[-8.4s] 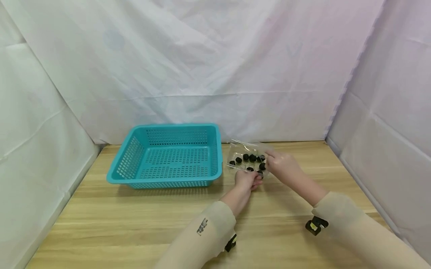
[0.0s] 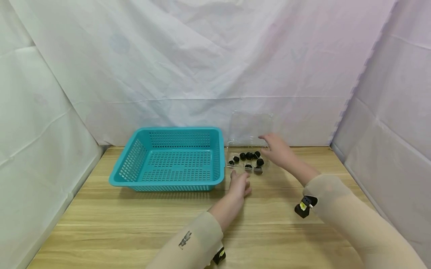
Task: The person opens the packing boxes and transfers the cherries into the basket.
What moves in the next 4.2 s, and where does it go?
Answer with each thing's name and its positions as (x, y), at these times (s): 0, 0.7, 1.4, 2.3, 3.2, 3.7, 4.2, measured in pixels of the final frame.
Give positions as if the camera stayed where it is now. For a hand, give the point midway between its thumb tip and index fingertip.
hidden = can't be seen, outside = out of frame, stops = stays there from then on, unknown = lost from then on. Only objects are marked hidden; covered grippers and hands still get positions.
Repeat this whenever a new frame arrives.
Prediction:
left hand: (242, 174) (253, 182) (253, 186) (229, 182) (193, 175) (166, 169) (144, 164)
right hand: (261, 143) (255, 156) (255, 163) (253, 168) stops

